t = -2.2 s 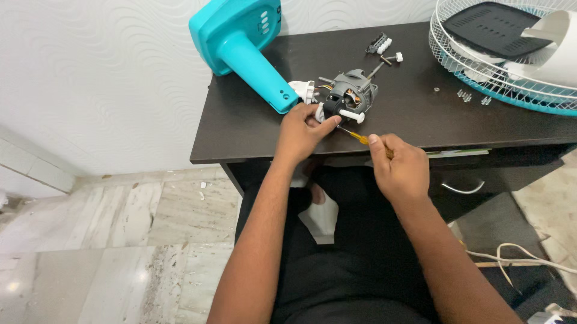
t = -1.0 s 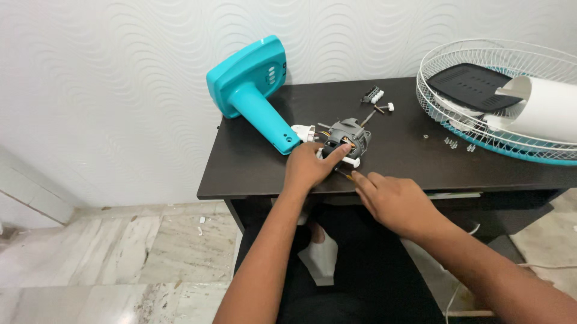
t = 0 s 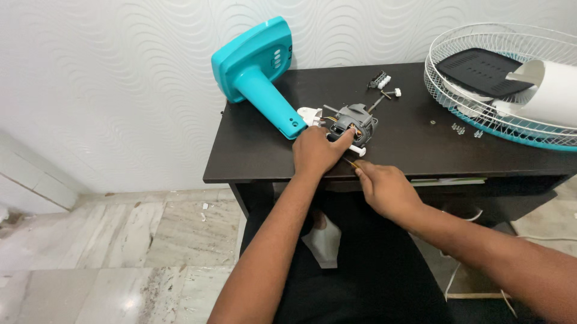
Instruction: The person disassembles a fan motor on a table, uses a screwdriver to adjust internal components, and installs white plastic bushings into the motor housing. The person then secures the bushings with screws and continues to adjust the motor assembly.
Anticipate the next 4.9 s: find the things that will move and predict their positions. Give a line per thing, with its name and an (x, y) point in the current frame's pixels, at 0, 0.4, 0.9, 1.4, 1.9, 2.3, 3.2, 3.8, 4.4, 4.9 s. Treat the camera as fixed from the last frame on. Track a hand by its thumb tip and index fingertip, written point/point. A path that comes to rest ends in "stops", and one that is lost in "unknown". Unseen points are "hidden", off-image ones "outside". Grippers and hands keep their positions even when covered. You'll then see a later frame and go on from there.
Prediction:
yellow-handled screwdriver: (356, 167) (350, 172) (349, 174) (379, 165) (355, 145) (350, 144) (363, 142) (371, 145) (378, 140) (377, 147)
left hand: (354, 132)/(329, 144) (355, 135)/(328, 145) (354, 136)/(328, 145) (342, 123)/(328, 138) (329, 123)/(329, 138) (329, 125)/(329, 135) (343, 130)/(330, 144) (345, 135)/(331, 144) (365, 158)/(329, 141) (364, 151)/(337, 123)
right hand: (356, 172)/(355, 164) (358, 173)/(346, 177) (357, 172)/(344, 171) (374, 169)/(373, 165) (358, 154)/(356, 142) (353, 156)/(353, 145) (367, 140)/(374, 137) (376, 147)/(382, 145) (385, 145)/(391, 141) (381, 151)/(391, 151)

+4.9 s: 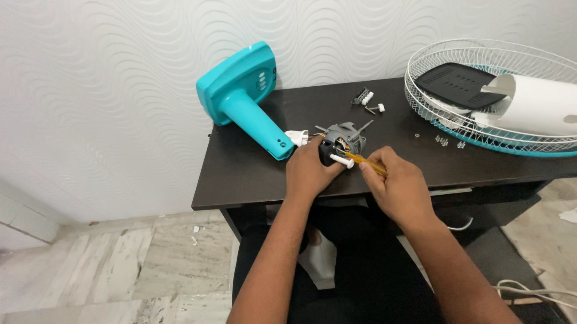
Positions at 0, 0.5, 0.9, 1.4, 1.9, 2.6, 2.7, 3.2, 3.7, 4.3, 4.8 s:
yellow-handled screwdriver: (361, 160) (363, 164) (365, 171) (364, 178) (361, 183) (363, 194) (359, 195) (362, 202) (360, 209) (353, 209) (362, 200)
grey fan motor assembly: (343, 142) (345, 146) (347, 147) (350, 153) (350, 153) (354, 154) (354, 154) (355, 156) (358, 163) stops
left hand: (349, 164)/(322, 138) (346, 169)/(325, 142) (343, 170)/(325, 141) (344, 178)/(328, 146) (338, 181)/(328, 145) (332, 183)/(335, 147) (332, 182)/(336, 146) (335, 184)/(337, 149) (330, 183)/(345, 155) stops
right hand: (365, 163)/(374, 163) (365, 169)/(375, 164) (358, 173)/(370, 161) (359, 177)/(367, 173) (367, 179)/(363, 188) (372, 190)/(362, 201) (367, 196)/(364, 200) (372, 194)/(361, 204) (369, 207)/(355, 209) (361, 205)/(351, 210) (371, 201)/(365, 205)

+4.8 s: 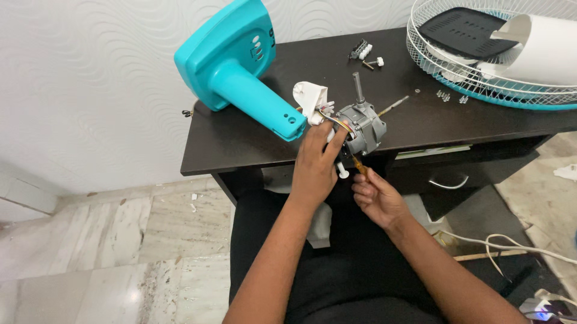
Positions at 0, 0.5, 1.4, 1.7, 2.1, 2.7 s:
yellow-handled screwdriver: (361, 167) (364, 173) (371, 175) (370, 177) (377, 132) (377, 71)
grey fan motor assembly: (359, 130) (358, 128) (346, 119) (343, 116) (334, 99) (324, 95)
teal fan base stand: (234, 72) (234, 72) (223, 72) (220, 72) (205, 65) (206, 65)
left hand: (330, 153)/(345, 123) (326, 155)/(343, 123) (316, 150)/(326, 111) (328, 139)/(324, 104) (315, 115)/(306, 88) (302, 103)/(291, 85)
right hand: (371, 168)/(364, 173) (377, 165)/(368, 175) (382, 163)/(374, 178) (381, 164)/(373, 178) (392, 127)/(392, 129) (369, 81)/(371, 85)

